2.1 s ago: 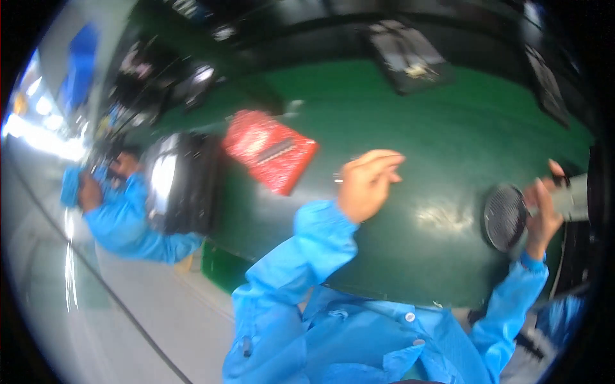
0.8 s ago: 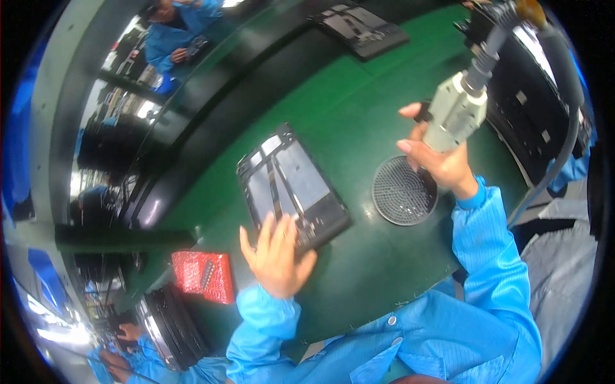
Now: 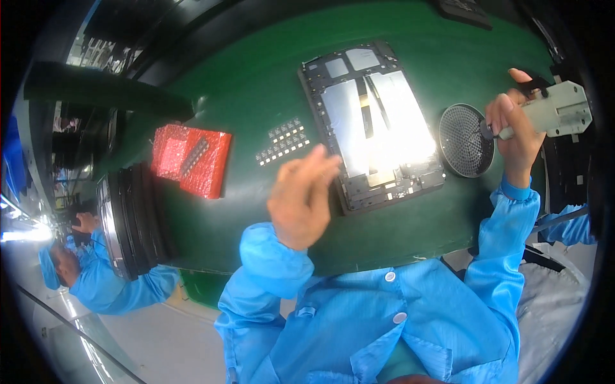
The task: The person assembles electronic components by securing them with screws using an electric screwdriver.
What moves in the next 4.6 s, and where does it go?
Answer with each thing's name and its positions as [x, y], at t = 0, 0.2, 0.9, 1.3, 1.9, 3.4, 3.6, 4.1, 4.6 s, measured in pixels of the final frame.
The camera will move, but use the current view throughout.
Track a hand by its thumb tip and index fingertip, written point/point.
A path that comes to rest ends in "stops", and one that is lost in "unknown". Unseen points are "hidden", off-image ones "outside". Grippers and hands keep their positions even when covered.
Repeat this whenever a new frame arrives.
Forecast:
pale green electric screwdriver: [552, 112] [545, 121] [443, 107] [411, 108] [408, 136] [511, 74] [509, 74] [539, 89] [424, 83]
strip of small circuit boards: [283, 143] [283, 143] [283, 143] [283, 143] [283, 143] hidden [274, 135] [272, 144] [233, 146]
left hand: [330, 179]/[339, 166] [321, 165]/[324, 154] [349, 159]/[345, 153] [354, 160]/[340, 153] [344, 162]/[337, 152] [283, 122]/[276, 126] [286, 128]/[279, 125] [330, 158]/[326, 153] [279, 122]/[274, 121]
right hand: [505, 96]/[506, 65] [486, 115]/[486, 70] [342, 145]/[345, 89] [320, 148]/[320, 105] [327, 165]/[325, 131] [461, 79]/[467, 54] [459, 81]/[466, 59] [474, 81]/[479, 51] [334, 131]/[329, 83]

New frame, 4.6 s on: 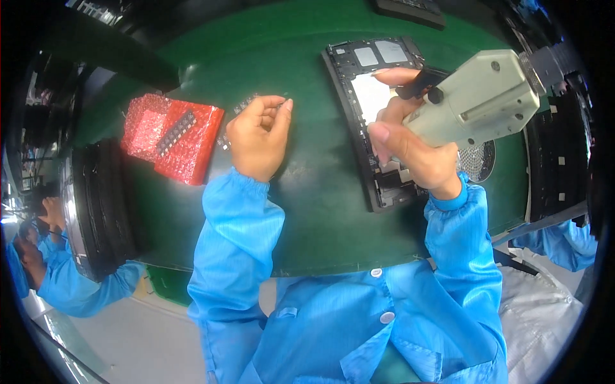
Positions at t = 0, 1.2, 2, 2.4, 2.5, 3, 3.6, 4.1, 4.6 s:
pale green electric screwdriver: [476, 101] [535, 141] [507, 197] [503, 171] [501, 170] [466, 154] [499, 121] [547, 130] [536, 122]
black tablet frame with silver panel: [386, 120] [395, 112] [365, 101] outside outside outside stops
black tablet frame with silver panel: [411, 10] [411, 10] [411, 10] [411, 10] [411, 10] [411, 10] [431, 27] [437, 144] [442, 117]
strip of small circuit boards: [234, 123] [246, 122] stops
left hand: [286, 103]/[280, 101] [406, 208]/[417, 180] [331, 179]/[335, 133] [228, 63]/[226, 26] [224, 56]/[223, 22] [305, 21]/outside [356, 69]/[371, 34] [378, 241]/[392, 203] [404, 204]/[414, 181]
right hand: [376, 123]/[378, 73] [471, 179]/[458, 114] [494, 229]/[494, 192] [461, 235]/[431, 187] [464, 239]/[432, 185] [446, 221]/[426, 163] [484, 148]/[486, 99] [513, 126]/[518, 110] [500, 121]/[504, 98]

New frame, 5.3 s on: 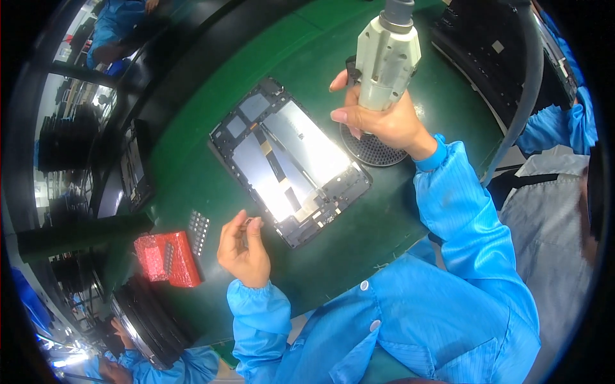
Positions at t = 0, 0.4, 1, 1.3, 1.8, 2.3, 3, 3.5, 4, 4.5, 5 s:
pale green electric screwdriver: [386, 65] [389, 66] [422, 65] [419, 68] [415, 64] [422, 62] [325, 114] [245, 133] [241, 148] [255, 155] [412, 46]
left hand: [254, 221]/[248, 213] [249, 223]/[244, 219] [274, 223]/[271, 218] [273, 210]/[270, 208] [281, 234]/[271, 219] [281, 235]/[270, 219] [298, 243]/[282, 223] [308, 243]/[288, 222] [309, 243]/[288, 222] [310, 243]/[289, 224] [352, 259]/[357, 244]
right hand: [335, 115]/[334, 88] [335, 117]/[335, 87] [353, 109]/[345, 69] [351, 111]/[344, 73] [351, 111]/[340, 71] [359, 105]/[347, 66] [269, 186]/[246, 132] [226, 200]/[215, 164] [223, 218]/[210, 185] [236, 222]/[227, 197] [307, 146]/[291, 54]

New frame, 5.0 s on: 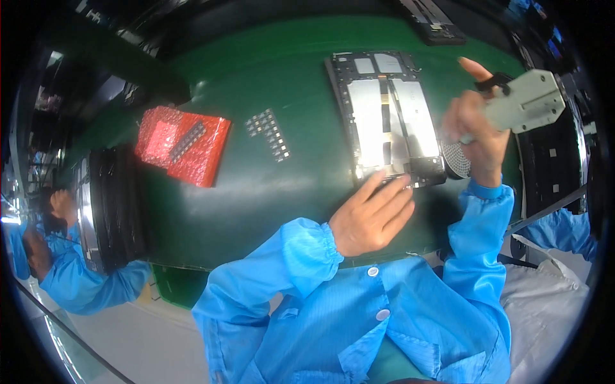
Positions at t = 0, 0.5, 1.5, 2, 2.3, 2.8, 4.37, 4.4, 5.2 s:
pale green electric screwdriver: [524, 103] [516, 117] [516, 118] [443, 89] [444, 94] [435, 93] [425, 134] [419, 135] [447, 123]
black tablet frame with silver panel: [432, 21] [432, 21] [432, 21] [432, 21] [432, 21] [432, 21] [432, 21] [432, 21] [383, 55]
left hand: [392, 218]/[407, 205] [387, 190]/[409, 179] [381, 195]/[399, 184] [399, 195]/[407, 176] [402, 196]/[411, 177] [401, 197]/[408, 177] [313, 44]/[302, 39] [327, 46]/[315, 37] [348, 109]/[362, 77]
right hand: [463, 107]/[461, 61] [472, 114]/[479, 95] [467, 114]/[473, 95] [363, 125]/[363, 87] [363, 127]/[364, 91] [356, 133]/[359, 97] [400, 155]/[399, 125] [397, 157]/[395, 124] [428, 124]/[439, 101]

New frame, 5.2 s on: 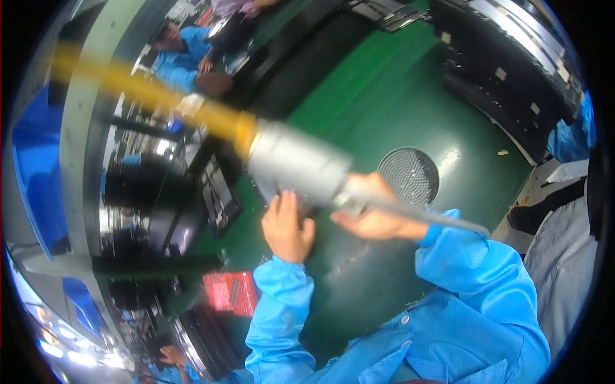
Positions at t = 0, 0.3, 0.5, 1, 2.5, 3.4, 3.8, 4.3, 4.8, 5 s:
pale green electric screwdriver: [351, 200] [380, 165] [390, 200] [393, 183] [403, 176] [395, 134] [391, 138] [404, 136] stops
black tablet frame with silver panel: [281, 182] [331, 235] [334, 238] [340, 237] [340, 237] [340, 237] [337, 230] [321, 234] stops
strip of small circuit boards: [270, 272] [270, 272] [270, 272] [271, 265] [289, 262] [285, 266] stops
left hand: [304, 223]/[291, 199] [350, 296]/[330, 276] [360, 299]/[318, 281] [300, 282]/[281, 271] [284, 265]/[277, 263] [291, 280]/[285, 279] [372, 283]/[365, 284] [321, 277]/[318, 271] [327, 270]/[324, 265] [334, 280]/[322, 270]
right hand: [334, 219]/[326, 195] [358, 222]/[343, 192] [384, 258]/[357, 231] [376, 238]/[353, 200] [379, 239]/[356, 204] [358, 184]/[355, 155] [358, 187]/[356, 159] [365, 184]/[356, 150] stops

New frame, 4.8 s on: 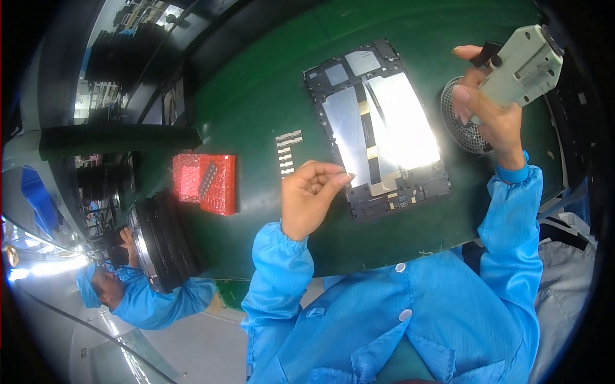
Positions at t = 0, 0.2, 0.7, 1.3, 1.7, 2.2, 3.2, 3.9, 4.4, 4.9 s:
pale green electric screwdriver: [524, 70] [525, 71] [492, 60] [413, 62] [422, 80] [549, 76] [528, 47] [491, 39] [474, 28] [458, 31]
strip of small circuit boards: [287, 153] [287, 153] [287, 153] [287, 153] [287, 153] [284, 156] [298, 167] [302, 145] [428, 47] [426, 47]
left hand: [346, 176]/[342, 168] [349, 192]/[338, 173] [396, 204]/[378, 158] [399, 202]/[382, 158] [396, 205]/[384, 164] [287, 165]/[276, 151] [293, 169]/[281, 148] [309, 122]/[301, 114] [405, 20]/[416, 21] [395, 9]/[403, 8]
right hand: [456, 88]/[455, 48] [460, 87]/[459, 46] [380, 112]/[376, 54] [339, 125]/[335, 88] [346, 134]/[344, 100] [472, 85]/[471, 35] [470, 61]/[471, 29] [447, 60]/[448, 35] [444, 48]/[444, 34] [438, 57]/[439, 32]

